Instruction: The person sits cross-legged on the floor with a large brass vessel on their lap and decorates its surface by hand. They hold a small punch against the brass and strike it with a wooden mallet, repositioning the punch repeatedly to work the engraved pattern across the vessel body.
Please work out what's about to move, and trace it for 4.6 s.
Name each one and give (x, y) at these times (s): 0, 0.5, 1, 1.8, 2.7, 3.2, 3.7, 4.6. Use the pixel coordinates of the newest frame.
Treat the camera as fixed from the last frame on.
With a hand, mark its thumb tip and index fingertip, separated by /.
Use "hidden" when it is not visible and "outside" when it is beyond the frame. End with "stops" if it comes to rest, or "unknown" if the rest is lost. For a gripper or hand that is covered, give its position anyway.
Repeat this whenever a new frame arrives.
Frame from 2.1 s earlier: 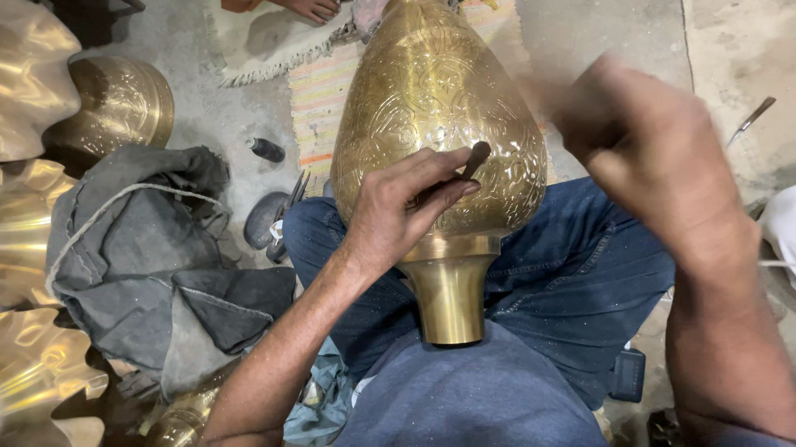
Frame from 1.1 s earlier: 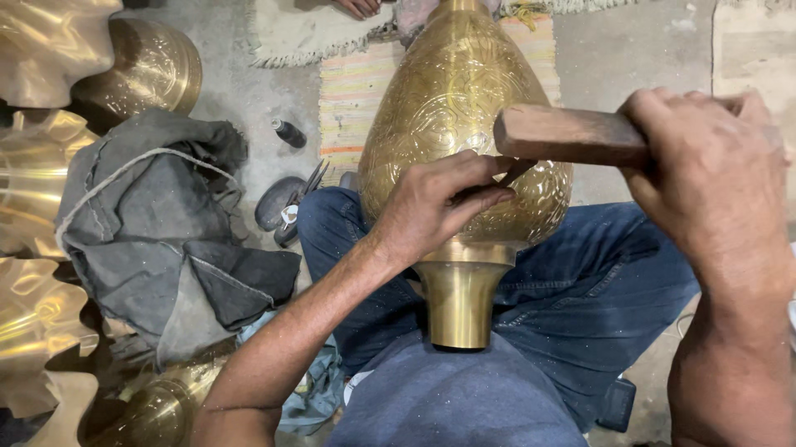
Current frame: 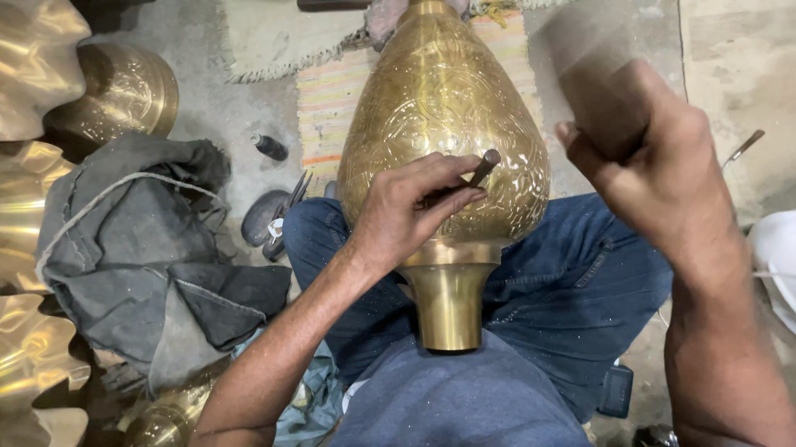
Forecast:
wooden mallet: (599, 87) (600, 86) (598, 91) (542, 143) (575, 97) (536, 123) (533, 139) (602, 98)
left hand: (476, 201)/(479, 162) (471, 202)/(474, 169) (472, 201)/(475, 166) (469, 200)/(468, 175) (468, 204)/(470, 171) (467, 204)/(466, 174) (465, 203)/(466, 175) (466, 204)/(470, 161)
right hand: (579, 150)/(594, 115) (584, 149)/(585, 120) (587, 158)/(585, 124) (576, 150)/(583, 125) (576, 144)/(583, 128) (549, 137)/(562, 125) (563, 137)/(578, 123) (569, 149)/(574, 125)

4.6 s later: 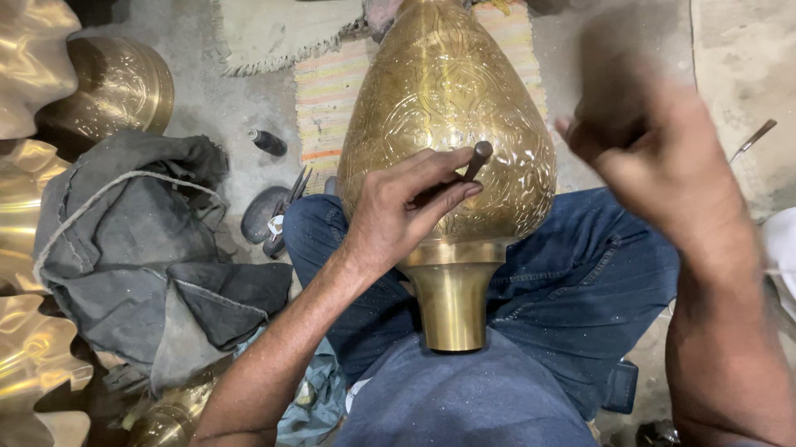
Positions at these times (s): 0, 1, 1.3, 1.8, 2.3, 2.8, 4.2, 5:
wooden mallet: (616, 87) (543, 127) (549, 125) (552, 110) (565, 98) (568, 84) (557, 92) (557, 99)
right hand: (580, 141)/(586, 116) (579, 137)/(595, 104) (581, 130)/(594, 100) (577, 128)/(584, 110) (580, 126)/(601, 109) (569, 122)/(588, 104) (582, 118)/(602, 98) (581, 126)/(611, 105)

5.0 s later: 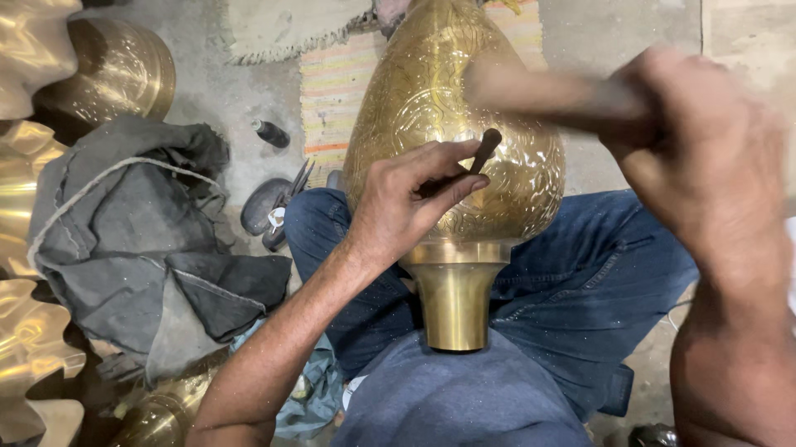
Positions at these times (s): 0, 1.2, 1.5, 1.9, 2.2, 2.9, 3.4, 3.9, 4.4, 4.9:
small metal punch: (484, 151) (482, 153) (482, 155) (485, 155) (484, 162) (485, 166) (487, 164) (429, 124) (456, 134) (453, 133)
wooden mallet: (572, 99) (563, 111) (557, 115) (649, 83) (551, 128) (563, 136) (560, 134) (551, 122) (544, 84) (539, 68)
left hand: (476, 189)/(474, 156) (476, 188)/(475, 150) (474, 190)/(473, 151) (475, 192)/(477, 153) (478, 189)/(481, 156) (476, 191)/(481, 158) (477, 192)/(482, 162) (445, 156)/(439, 124) (466, 165)/(452, 128) (464, 161)/(451, 126)
right hand: (596, 128)/(627, 108) (604, 120)/(617, 106) (609, 124)/(622, 104) (596, 144)/(610, 114) (595, 140)/(606, 133) (603, 154)/(613, 136) (604, 157)/(615, 135) (593, 141)/(610, 117) (581, 102)/(580, 62) (591, 60)/(599, 30)

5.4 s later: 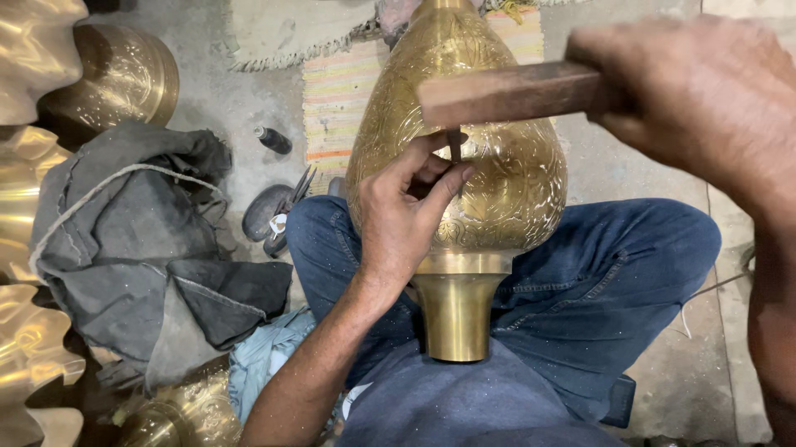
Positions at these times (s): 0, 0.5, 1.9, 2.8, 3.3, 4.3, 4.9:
wooden mallet: (529, 92) (527, 80) (573, 33) (526, 102) (537, 100) (539, 96) (545, 76)
right hand: (589, 101)/(595, 67) (571, 94)/(581, 62) (574, 93)/(591, 64) (590, 106)/(596, 72) (595, 113)/(602, 79) (589, 105)/(586, 73) (584, 112)/(595, 74)

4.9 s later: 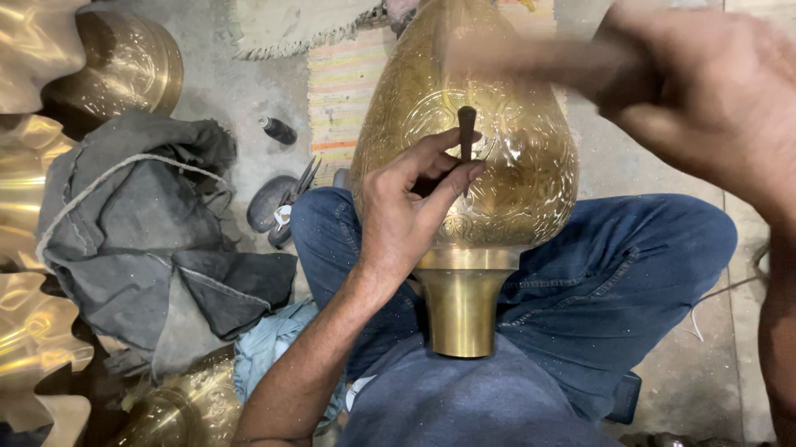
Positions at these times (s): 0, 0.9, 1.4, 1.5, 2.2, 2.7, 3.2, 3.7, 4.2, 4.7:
small metal punch: (466, 137) (463, 139) (464, 139) (464, 143) (468, 153) (466, 162) (471, 150) (472, 149) (473, 150) (474, 158)
wooden mallet: (560, 62) (586, 35) (601, 32) (551, 92) (540, 103) (534, 117) (539, 98) (551, 82) (562, 79) (560, 111)
left hand: (476, 171)/(463, 134) (475, 175)/(462, 137) (472, 174)/(461, 138) (472, 176)/(460, 140) (475, 176)/(462, 140) (470, 181)/(459, 155) (473, 182)/(462, 152) (476, 185)/(464, 154) stops
right hand: (599, 101)/(613, 60) (603, 111)/(620, 67) (601, 107)/(618, 70) (610, 98)/(625, 59) (602, 116)/(610, 84) (597, 122)/(607, 85) (600, 113)/(609, 75) (604, 119)/(614, 91) (599, 95)/(609, 78) (612, 125)/(626, 96)

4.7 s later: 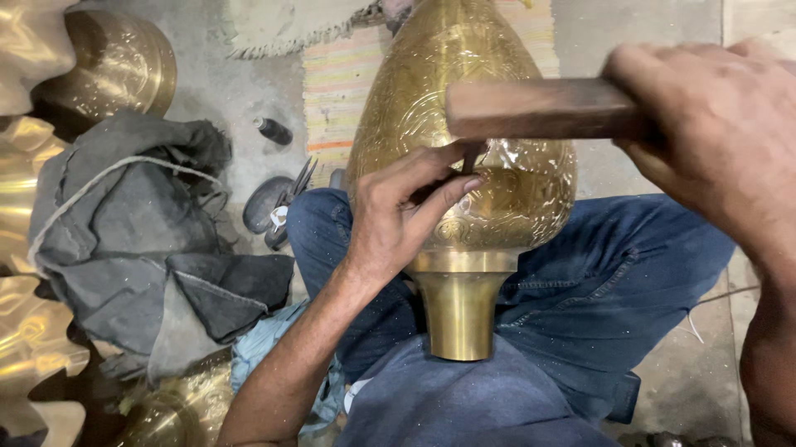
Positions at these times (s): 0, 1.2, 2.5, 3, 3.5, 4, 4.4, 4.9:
small metal punch: (470, 158) (485, 155) stops
wooden mallet: (557, 109) (567, 136) (686, 77) (679, 89) (660, 94) (638, 113) (652, 103) (645, 122)
left hand: (470, 185)/(466, 153) (473, 192)/(479, 158) (477, 189)/(485, 154) (476, 189)/(484, 153) (474, 188)/(483, 157) (473, 190)/(480, 162) (475, 190)/(483, 159) (473, 191)/(482, 156)
right hand: (609, 122)/(624, 93) (605, 172)/(612, 129) (634, 152)/(635, 123) (623, 157)/(640, 125) (613, 162)/(641, 137) (603, 168)/(632, 141) (611, 142)/(641, 123) (621, 153)/(641, 145)

